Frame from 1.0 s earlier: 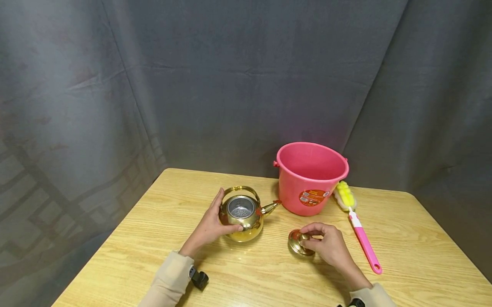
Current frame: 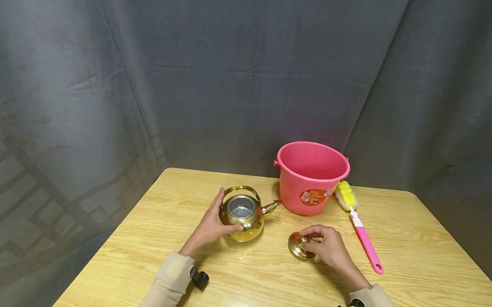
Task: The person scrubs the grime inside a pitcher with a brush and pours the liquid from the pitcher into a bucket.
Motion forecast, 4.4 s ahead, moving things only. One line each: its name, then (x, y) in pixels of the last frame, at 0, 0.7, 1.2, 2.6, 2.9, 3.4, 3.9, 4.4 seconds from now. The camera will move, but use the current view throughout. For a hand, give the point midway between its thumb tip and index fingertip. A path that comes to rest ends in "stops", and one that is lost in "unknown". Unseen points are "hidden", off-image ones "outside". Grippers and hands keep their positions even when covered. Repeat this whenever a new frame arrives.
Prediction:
right hand: (304, 243) (304, 245) (303, 245) (303, 233) (302, 232) (302, 230) (299, 229) (296, 224)

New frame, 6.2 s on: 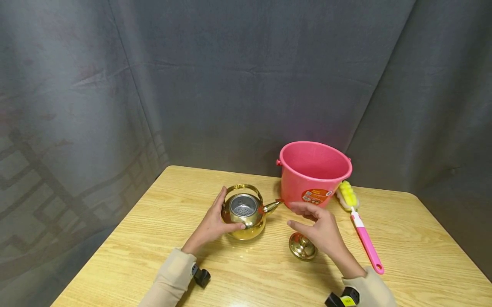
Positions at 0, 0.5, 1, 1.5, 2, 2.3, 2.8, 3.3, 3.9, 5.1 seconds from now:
right hand: (293, 216) (289, 214) (286, 214) (283, 213) (277, 210) (274, 210) (270, 212) (267, 213) (262, 213) (254, 216)

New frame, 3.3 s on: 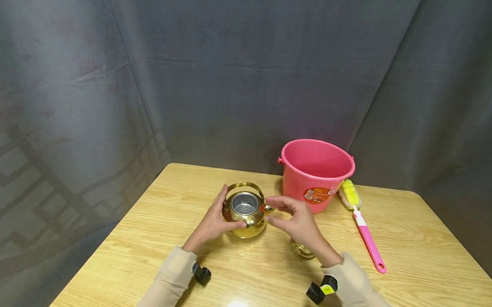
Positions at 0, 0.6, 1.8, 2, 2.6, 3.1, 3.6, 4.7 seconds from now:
right hand: (269, 211) (264, 212) (256, 214) (254, 215) (252, 215) (249, 213) (248, 213) (245, 212)

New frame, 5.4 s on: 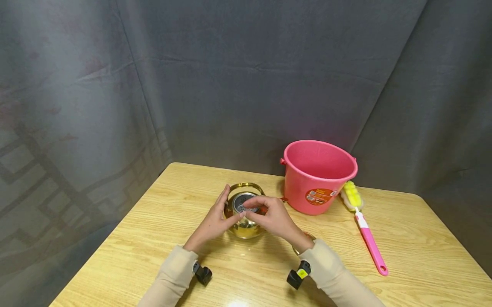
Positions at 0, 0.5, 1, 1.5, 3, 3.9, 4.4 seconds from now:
right hand: (246, 212) (244, 213) (242, 216) (242, 217) (241, 221) (244, 216) (247, 213)

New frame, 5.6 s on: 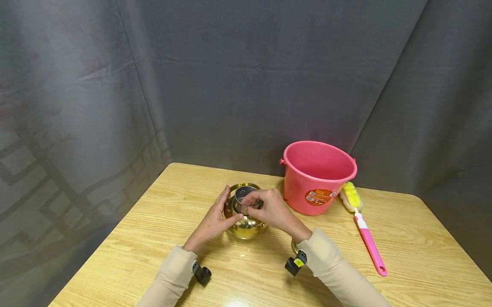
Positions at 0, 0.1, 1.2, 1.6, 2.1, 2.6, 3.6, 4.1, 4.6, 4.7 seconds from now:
steel tea strainer cup: (248, 199) (248, 199) (256, 201) (259, 200) (263, 199) (268, 198) (279, 200) (282, 201) (291, 202) (293, 202)
right hand: (246, 209) (246, 209) (257, 211) (260, 211) (264, 210) (269, 210) (282, 212) (286, 213) (294, 214) (296, 214)

